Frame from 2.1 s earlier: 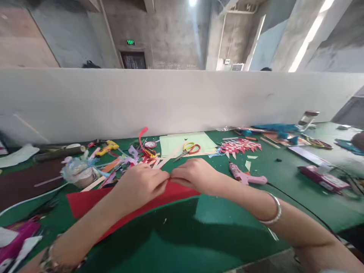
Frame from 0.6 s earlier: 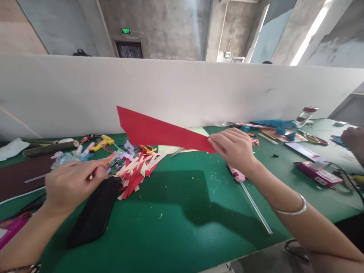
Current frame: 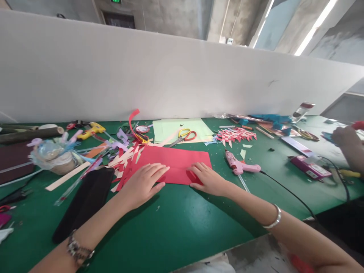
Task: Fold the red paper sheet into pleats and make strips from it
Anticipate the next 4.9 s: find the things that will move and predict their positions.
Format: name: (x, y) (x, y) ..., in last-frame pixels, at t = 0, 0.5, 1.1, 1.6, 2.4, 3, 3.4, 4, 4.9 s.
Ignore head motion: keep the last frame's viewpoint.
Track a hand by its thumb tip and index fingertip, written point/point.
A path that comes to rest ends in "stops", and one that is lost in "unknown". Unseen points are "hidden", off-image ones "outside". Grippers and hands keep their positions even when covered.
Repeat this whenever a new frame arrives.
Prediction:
red paper sheet: (173, 163) (174, 160) (175, 175) stops
left hand: (160, 181)/(164, 168) (155, 171)/(162, 168) (166, 206)/(167, 202) (165, 195)/(155, 203) (159, 198)/(150, 205) (153, 197)/(144, 205) (153, 196)/(144, 205) (152, 196)/(144, 203) (141, 212)/(157, 203)
right hand: (186, 182)/(182, 170) (194, 169)/(194, 173) (190, 201)/(184, 198) (186, 189)/(191, 192) (174, 191)/(179, 193) (175, 191)/(179, 191) stops

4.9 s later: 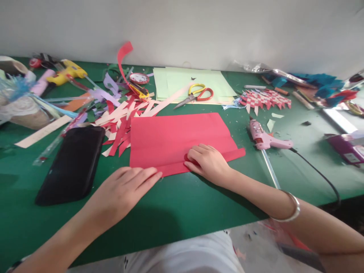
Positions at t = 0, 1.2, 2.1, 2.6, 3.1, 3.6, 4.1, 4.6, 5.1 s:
left hand: (138, 184)/(159, 175) (156, 220)/(161, 176) (125, 217)/(134, 182) (177, 202)/(184, 167) (177, 205)/(186, 169) (177, 207)/(184, 169) (177, 205)/(184, 168) (177, 203)/(187, 168) (192, 195)/(194, 163)
right hand: (180, 160)/(186, 160) (180, 160)/(186, 160) (180, 160)/(185, 159) (181, 161)/(185, 161) (206, 156)/(211, 157) (213, 153)/(217, 157) (213, 152)/(218, 157) (218, 152)/(223, 157) (217, 152)/(222, 157)

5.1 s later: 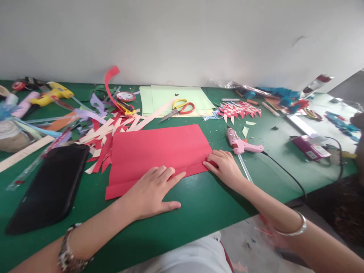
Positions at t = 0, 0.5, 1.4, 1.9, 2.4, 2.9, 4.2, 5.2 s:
right hand: (199, 160)/(204, 164) (200, 159)/(205, 163) (205, 157)/(207, 163) (204, 158)/(207, 162) (179, 216)/(170, 179) (200, 193)/(191, 168) (206, 190)/(198, 167) (167, 169)/(169, 170)

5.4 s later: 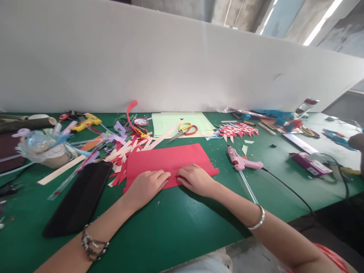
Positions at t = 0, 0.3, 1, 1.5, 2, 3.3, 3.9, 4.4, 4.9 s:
red paper sheet: (168, 164) (167, 163) (167, 165) (167, 165) (167, 166) (168, 167) (168, 167) (169, 166) (167, 171)
left hand: (163, 177)/(163, 178) (159, 182)/(159, 185) (155, 182)/(151, 186) (156, 181)/(152, 186) (156, 181)/(152, 186) (136, 180)/(132, 181) (130, 182)/(133, 182) (155, 180)/(151, 188) (152, 179)/(146, 188)
right hand: (174, 177)/(174, 178) (170, 177)/(172, 177) (187, 169)/(190, 167) (200, 167)/(201, 165) (216, 168)/(205, 163) (181, 174)/(177, 172) (174, 177)/(173, 174) (157, 182)/(158, 183) (187, 177)/(186, 182)

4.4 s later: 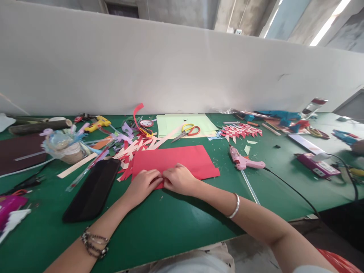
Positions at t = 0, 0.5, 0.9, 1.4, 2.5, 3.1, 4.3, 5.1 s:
red paper sheet: (172, 163) (170, 168) (173, 168) (173, 168) (173, 166) (174, 167) (179, 172) (180, 175)
left hand: (159, 176)/(155, 183) (156, 174)/(150, 182) (154, 173)/(146, 181) (147, 171)/(143, 177) (170, 174)/(166, 181) (131, 166)/(129, 174) (173, 185)/(163, 190) (171, 187)/(160, 192)
right hand: (161, 178)/(161, 179) (189, 174)/(187, 179) (209, 171)/(208, 178) (202, 164)/(199, 163) (177, 179)/(186, 186) (191, 175)/(201, 181) (200, 178)/(201, 184) (205, 186)/(201, 176)

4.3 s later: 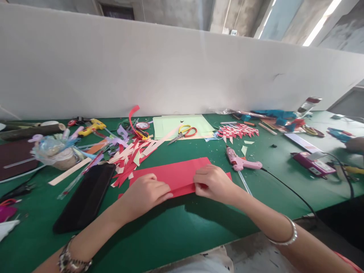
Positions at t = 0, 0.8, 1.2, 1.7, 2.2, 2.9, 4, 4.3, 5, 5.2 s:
red paper sheet: (175, 177) (175, 180) (174, 180) (165, 147) (166, 162) (168, 165) (172, 164) stops
left hand: (168, 191)/(158, 196) (165, 193)/(155, 199) (161, 196)/(155, 201) (145, 170)/(155, 165) (159, 183)/(167, 175) (169, 185)/(170, 179) (163, 191)/(161, 196) (152, 191)/(147, 200) (149, 189)/(142, 197) (150, 190)/(142, 197)
right hand: (196, 182)/(198, 188) (201, 190)/(197, 180) (200, 183)/(203, 191) (211, 150)/(203, 153) (179, 180)/(177, 167) (180, 184)/(181, 178) (172, 190)/(172, 190) (170, 188)/(173, 188) (171, 185)/(177, 186) (171, 185)/(177, 185)

